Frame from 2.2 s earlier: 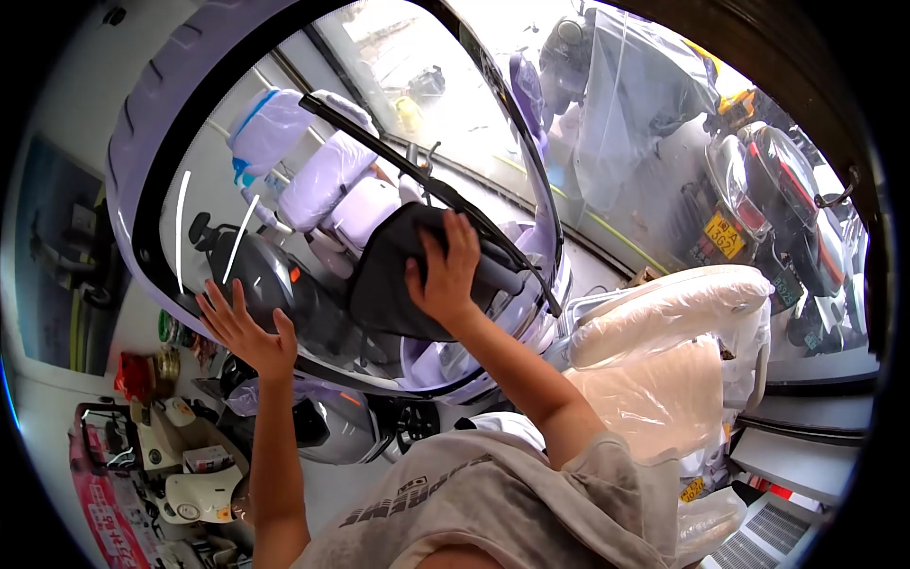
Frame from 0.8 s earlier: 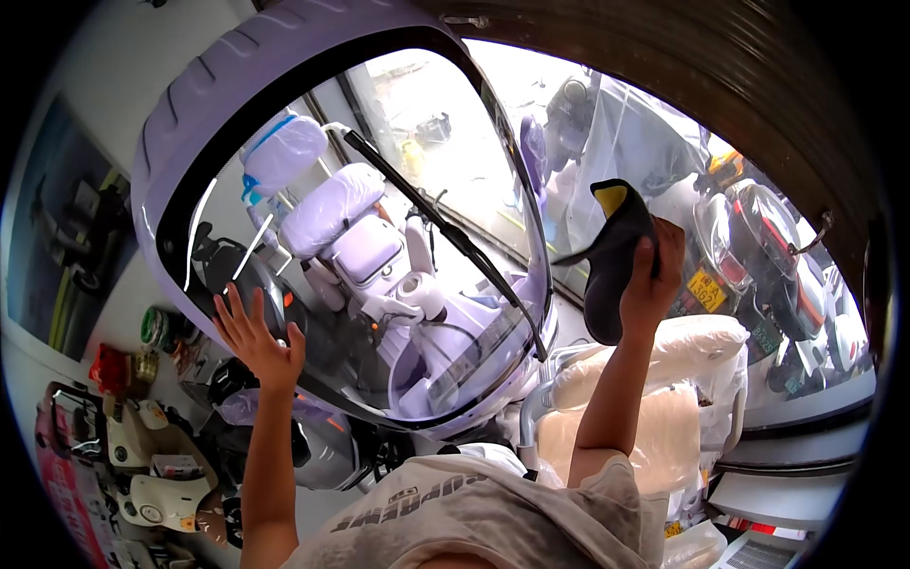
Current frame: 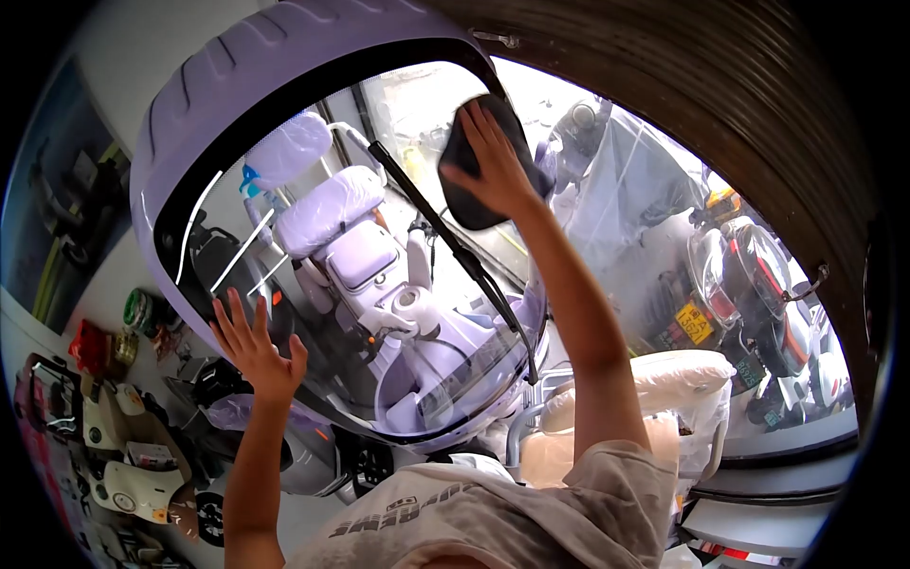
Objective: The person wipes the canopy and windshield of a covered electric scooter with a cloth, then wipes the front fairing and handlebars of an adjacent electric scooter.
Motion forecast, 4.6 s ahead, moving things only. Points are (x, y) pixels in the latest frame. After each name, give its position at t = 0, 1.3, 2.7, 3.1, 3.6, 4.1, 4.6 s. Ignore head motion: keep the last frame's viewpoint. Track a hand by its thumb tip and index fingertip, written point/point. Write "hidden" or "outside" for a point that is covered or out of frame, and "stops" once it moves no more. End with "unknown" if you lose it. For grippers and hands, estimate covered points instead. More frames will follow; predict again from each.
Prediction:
grey and yellow cleaning cloth: (486, 161) (492, 184) (531, 312) (543, 323) (543, 323) (571, 328) (261, 548)
left hand: (289, 332)/(258, 294) (289, 332)/(258, 294) (293, 331)/(260, 292) (294, 330)/(259, 292) (289, 373)/(264, 340) (302, 557)/(297, 553) outside
right hand: (442, 173)/(467, 112) (471, 165)/(488, 125) (538, 283)/(548, 269) (529, 286)/(525, 291) (524, 290)/(530, 299) (552, 295)/(566, 294) (204, 512)/(220, 502)

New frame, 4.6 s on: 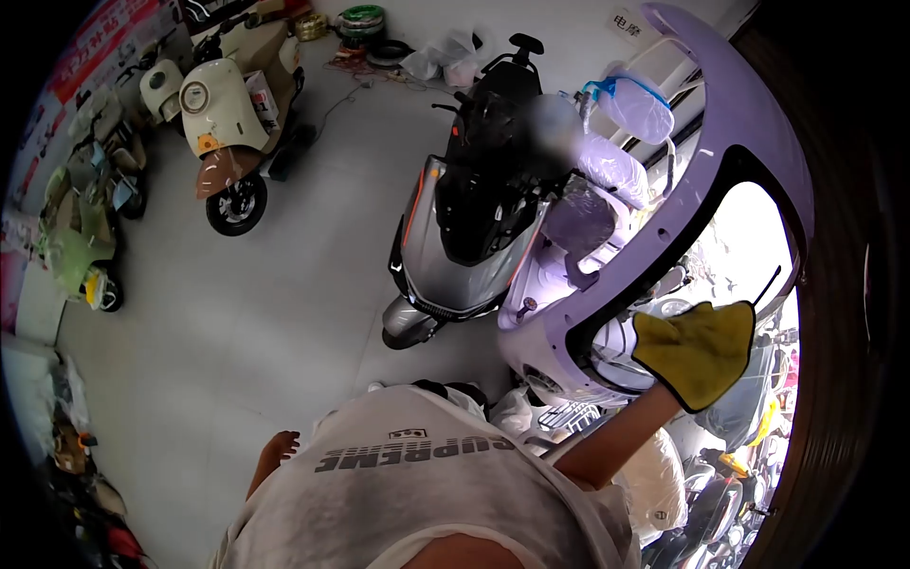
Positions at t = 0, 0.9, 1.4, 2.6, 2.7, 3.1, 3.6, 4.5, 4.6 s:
grey and yellow cleaning cloth: (695, 351) (494, 189) (487, 191) (482, 204) (489, 217) (501, 219) (502, 193) (478, 189) (481, 192)
left hand: (298, 433)/(299, 436) (234, 397)/(238, 402) (243, 209)/(242, 219) (383, 102)/(386, 105) (414, 94)/(425, 94) (462, 127)/(505, 120) (466, 128)/(507, 120) (471, 127)/(521, 121) (473, 128)/(521, 120)
right hand: (711, 296)/(720, 306) (505, 168)/(543, 183) (501, 179)/(535, 187) (521, 192)/(549, 209) (523, 208)/(554, 215) (529, 214)/(557, 219) (537, 187)/(547, 198) (491, 182)/(511, 204) (496, 184)/(515, 204)

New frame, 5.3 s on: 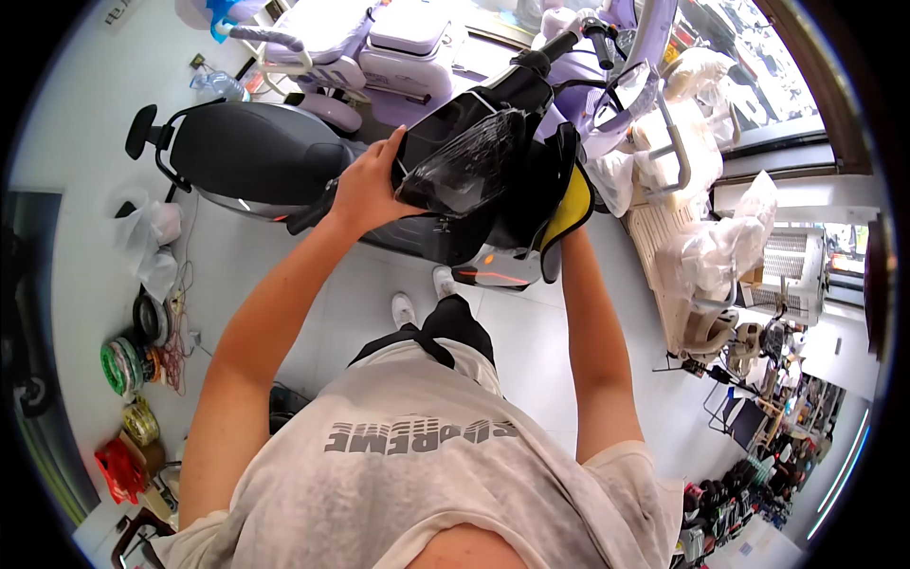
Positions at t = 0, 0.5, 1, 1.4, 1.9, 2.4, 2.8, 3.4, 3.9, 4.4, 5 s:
grey and yellow cleaning cloth: (567, 203) (549, 225) (556, 209) (548, 221) (540, 216) (547, 183) (543, 188) (560, 154) (567, 151) (558, 171) (544, 184)
right hand: (572, 162)/(552, 147) (566, 194)/(545, 173) (576, 175)/(556, 155) (569, 195)/(553, 175) (551, 173)/(539, 152) (544, 117)/(542, 111) (566, 126)/(563, 127) (557, 112)/(557, 111) (555, 154)/(568, 126) (531, 236)/(538, 212) (562, 156)/(586, 135)

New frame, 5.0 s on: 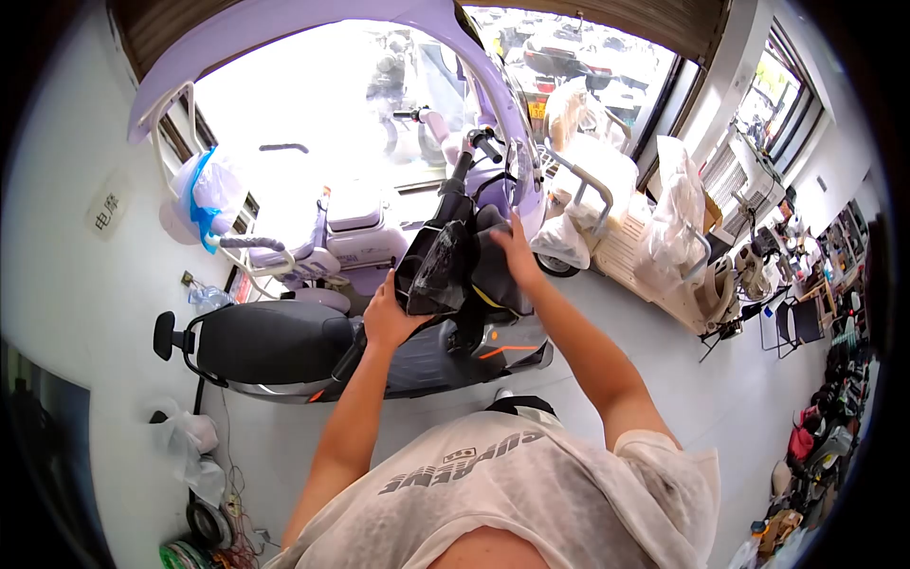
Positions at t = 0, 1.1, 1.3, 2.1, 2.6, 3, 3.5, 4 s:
grey and yellow cleaning cloth: (496, 259) (507, 284) (506, 281) (468, 253) (503, 279) (533, 303) (529, 327) (518, 334)
left hand: (431, 315)/(390, 269) (427, 315)/(391, 269) (421, 318)/(392, 270) (406, 333)/(391, 312) (395, 337)/(381, 321) (392, 345)/(376, 324) (420, 322)/(402, 301) (468, 353)/(447, 341)
right hand: (495, 233)/(503, 211) (509, 262)/(510, 247) (507, 259)/(508, 246) (457, 240)/(445, 239) (500, 263)/(500, 257) (529, 289)/(533, 284) (531, 308)/(542, 311) (515, 319)/(531, 320)

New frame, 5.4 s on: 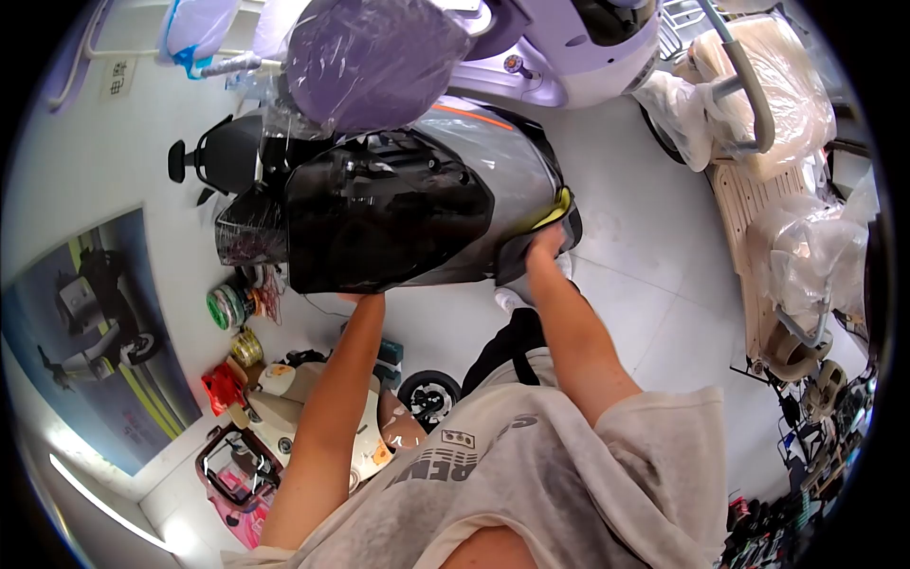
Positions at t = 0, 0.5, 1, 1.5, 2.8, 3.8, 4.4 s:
grey and yellow cleaning cloth: (543, 232) (499, 128) (470, 128) (540, 150) (490, 266) hidden (441, 243)
left hand: (363, 240)/(344, 254) (362, 245)/(344, 259) (364, 247)/(345, 260) (366, 245)/(347, 257) (368, 233)/(351, 235) unknown
right hand: (555, 216)/(552, 218) (449, 96)/(455, 96) (428, 86)/(431, 83) (528, 122)/(532, 119) (482, 236)/(489, 236) unknown

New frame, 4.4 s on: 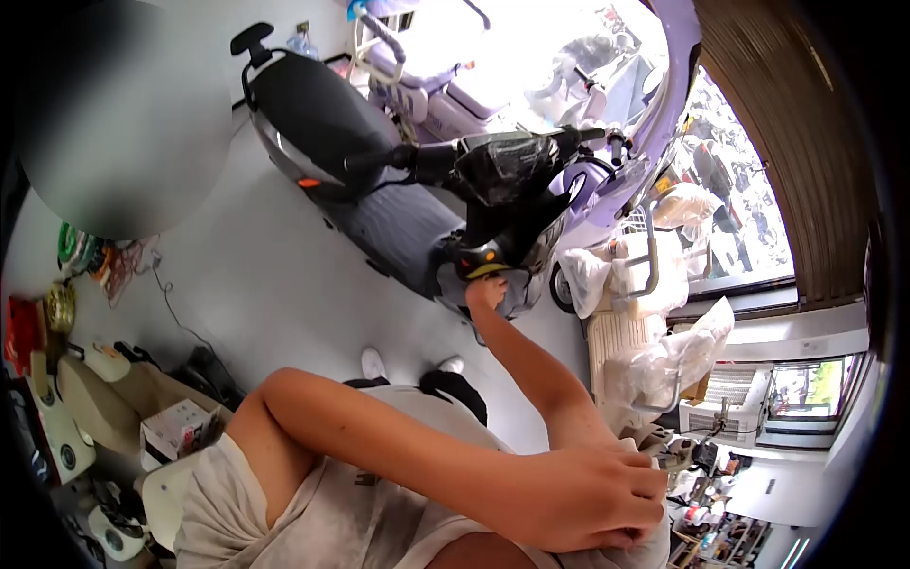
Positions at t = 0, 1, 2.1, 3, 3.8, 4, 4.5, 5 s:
grey and yellow cleaning cloth: (481, 277) (472, 236) (473, 237) (482, 245) (477, 255) (477, 257) (475, 264) (478, 265)
left hand: (624, 546)/(640, 531) (487, 244)/(480, 224) (515, 229)/(493, 207) (505, 247)/(489, 221) (493, 245)/(471, 225) (493, 244)/(468, 225) (482, 239)/(453, 237) (470, 252)/(446, 258)
right hand: (480, 275)/(501, 277) (501, 303)/(494, 277) (560, 231)/(562, 227) (554, 195)/(574, 174) (556, 194)/(569, 178) (555, 195)/(571, 175) (581, 237)/(577, 229) (556, 213)/(535, 209)

